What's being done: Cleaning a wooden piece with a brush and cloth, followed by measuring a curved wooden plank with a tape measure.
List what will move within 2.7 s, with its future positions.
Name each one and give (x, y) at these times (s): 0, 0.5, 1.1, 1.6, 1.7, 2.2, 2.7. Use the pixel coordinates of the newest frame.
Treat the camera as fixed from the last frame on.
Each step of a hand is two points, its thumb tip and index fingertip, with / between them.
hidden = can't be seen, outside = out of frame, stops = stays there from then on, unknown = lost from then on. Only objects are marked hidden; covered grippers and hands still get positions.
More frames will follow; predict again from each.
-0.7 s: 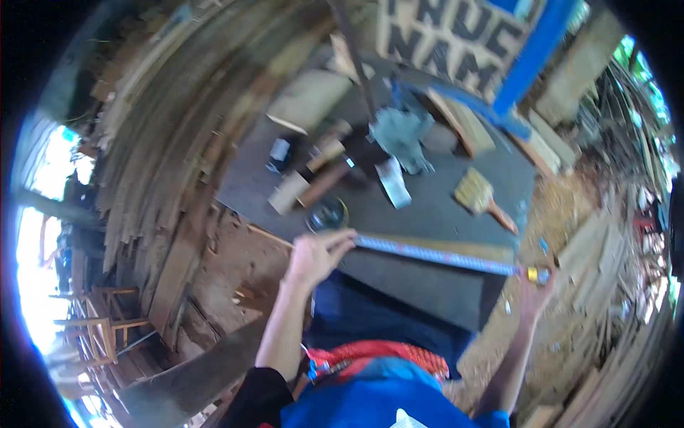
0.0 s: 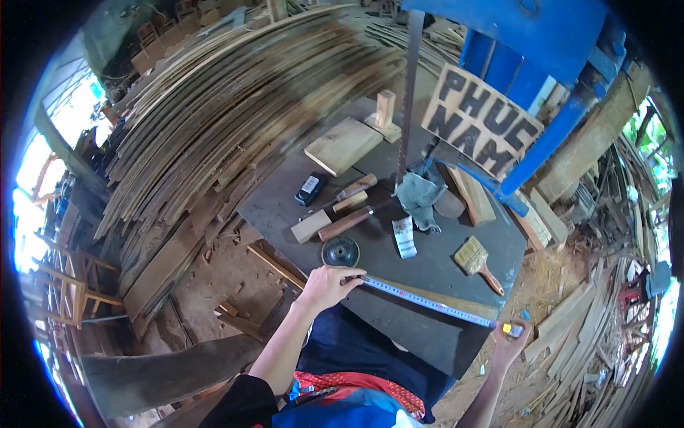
left hand: (359, 282)/(363, 271) (344, 275)/(348, 264) (344, 277)/(348, 265) (347, 275)/(351, 263) (346, 277)/(349, 265) (358, 281)/(361, 267) (352, 280)/(354, 270)
right hand: (499, 321)/(514, 320) (491, 314)/(508, 315) (490, 316)/(508, 316) (492, 314)/(508, 315) (489, 315)/(506, 316) stops

